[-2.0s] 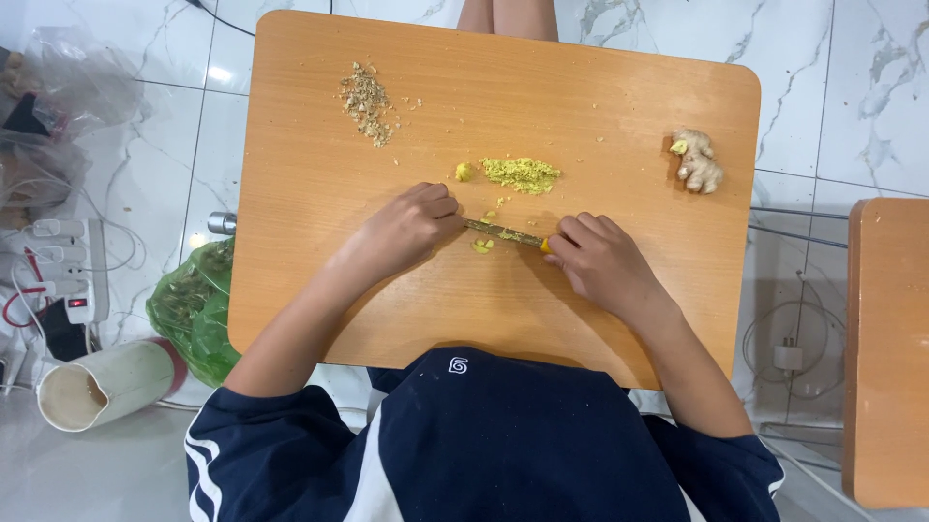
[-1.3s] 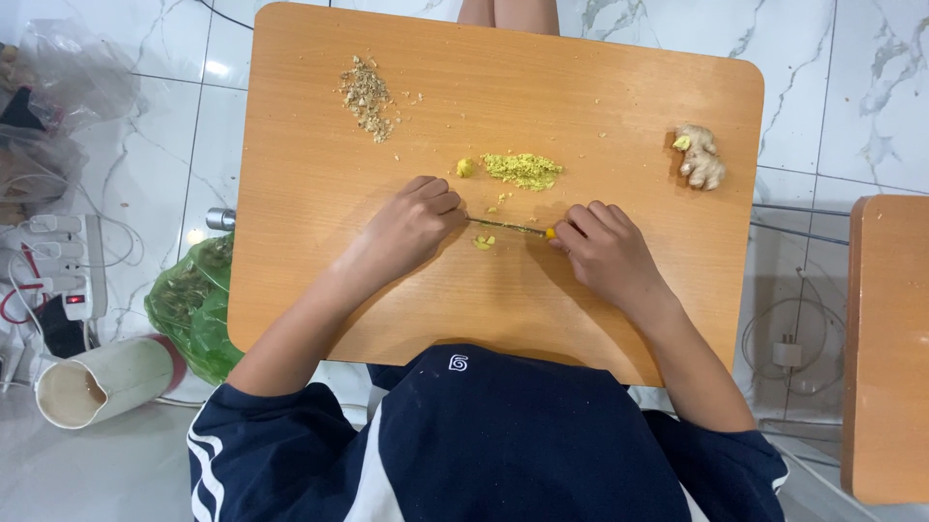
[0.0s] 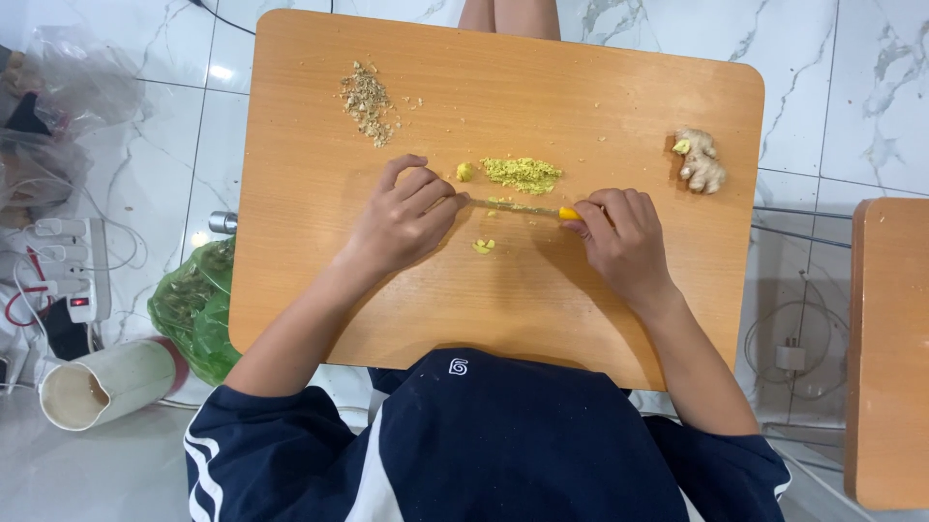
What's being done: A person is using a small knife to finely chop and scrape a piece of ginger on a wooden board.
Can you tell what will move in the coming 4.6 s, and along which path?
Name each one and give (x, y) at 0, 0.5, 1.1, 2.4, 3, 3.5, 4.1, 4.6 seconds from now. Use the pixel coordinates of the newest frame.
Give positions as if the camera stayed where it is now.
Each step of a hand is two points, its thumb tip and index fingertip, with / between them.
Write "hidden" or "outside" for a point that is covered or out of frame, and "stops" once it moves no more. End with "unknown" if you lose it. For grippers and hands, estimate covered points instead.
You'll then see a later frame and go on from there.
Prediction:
small knife with yellow handle: (540, 212) (537, 231) (536, 224) (536, 223) (533, 223) (535, 226) (538, 214) (531, 203)
left hand: (458, 193)/(453, 207) (458, 216)/(452, 222) (452, 217)/(451, 221) (455, 218)/(450, 224) (452, 220)/(444, 226) (456, 221)/(446, 229) (453, 198)/(449, 210) (452, 198)/(443, 213)
right hand: (560, 216)/(578, 207) (543, 240)/(566, 228) (550, 230)/(568, 221) (551, 228)/(566, 219) (549, 230)/(566, 220) (551, 232)/(566, 224) (553, 216)/(566, 212) (542, 204)/(555, 194)

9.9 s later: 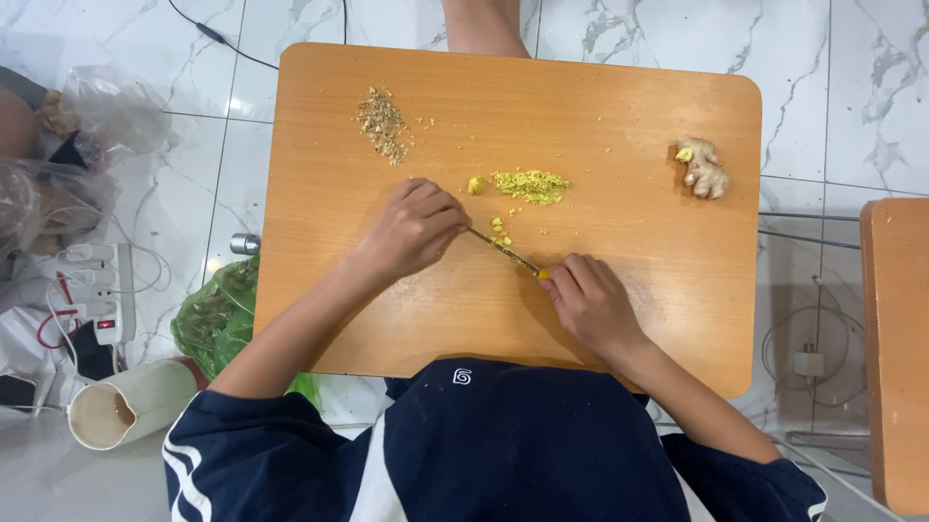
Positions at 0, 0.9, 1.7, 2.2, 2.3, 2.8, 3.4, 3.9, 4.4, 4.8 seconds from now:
small knife with yellow handle: (523, 262) (533, 246) (535, 235) (531, 219) (535, 229) (546, 219) (550, 210) (545, 217) stops
left hand: (469, 221)/(461, 226) (467, 219)/(460, 229) (462, 222)/(455, 231) (456, 212)/(451, 217) (459, 229)/(453, 233) (469, 206)/(478, 191) (453, 198)/(461, 186) (463, 212)/(465, 217) (470, 211)/(464, 224) (477, 214)/(466, 223)
right hand: (542, 277)/(551, 274) (561, 252)/(564, 254) (553, 234)/(569, 232) (543, 220)/(555, 216) (547, 230)/(560, 227) (569, 224)/(578, 220) (572, 216)/(580, 212) (555, 219)/(569, 211) (557, 216)/(570, 216) (560, 212)/(570, 209)

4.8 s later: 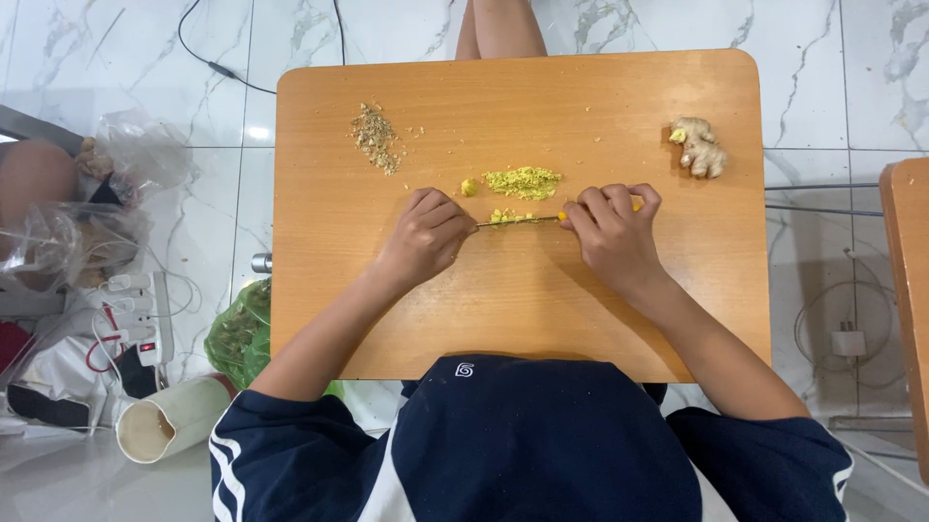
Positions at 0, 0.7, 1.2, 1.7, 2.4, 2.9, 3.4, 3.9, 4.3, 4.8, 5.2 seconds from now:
small knife with yellow handle: (546, 219) (541, 213) (539, 224) (535, 214) (549, 217) (552, 218) (555, 200) (547, 212) (547, 202) stops
small peeled ginger chunk: (467, 187) (467, 187) (467, 187) (467, 187) (471, 189) (456, 178) (420, 168) (428, 169) stops
left hand: (475, 220)/(466, 229) (474, 222)/(467, 227) (464, 226)/(460, 232) (464, 199)/(462, 200) (452, 195)/(472, 173) (452, 186)/(459, 182) (420, 171)/(421, 161) (471, 200)/(473, 204) (477, 194)/(476, 200) stops
right hand: (558, 211)/(569, 208) (553, 205)/(569, 203) (553, 225)/(567, 218) (557, 223)/(571, 222) (571, 229)/(586, 225) (574, 223)/(588, 215) (578, 205)/(591, 201) (562, 214)/(577, 208) (560, 199)/(575, 194) stops

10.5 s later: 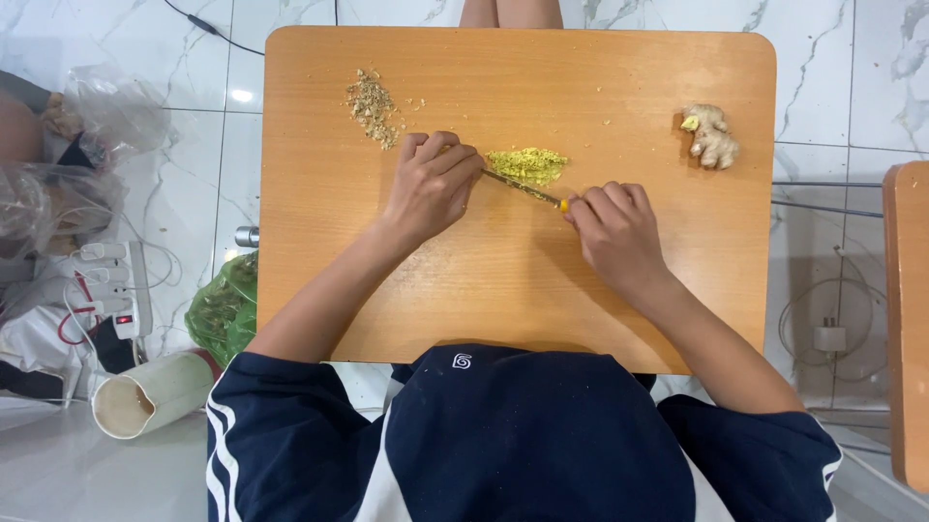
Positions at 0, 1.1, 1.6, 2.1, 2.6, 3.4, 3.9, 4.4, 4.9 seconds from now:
small knife with yellow handle: (544, 197) (553, 186) (555, 180) (550, 183) (551, 176) (556, 178) (553, 180) (555, 177) (560, 174)
right hand: (571, 200)/(576, 206) (586, 178)/(585, 187) (594, 170)/(582, 180) (589, 175)/(582, 185) (589, 164)/(581, 175) (576, 170)/(586, 176) (571, 174)/(584, 179) (570, 171)/(584, 175) (571, 175)/(587, 170)

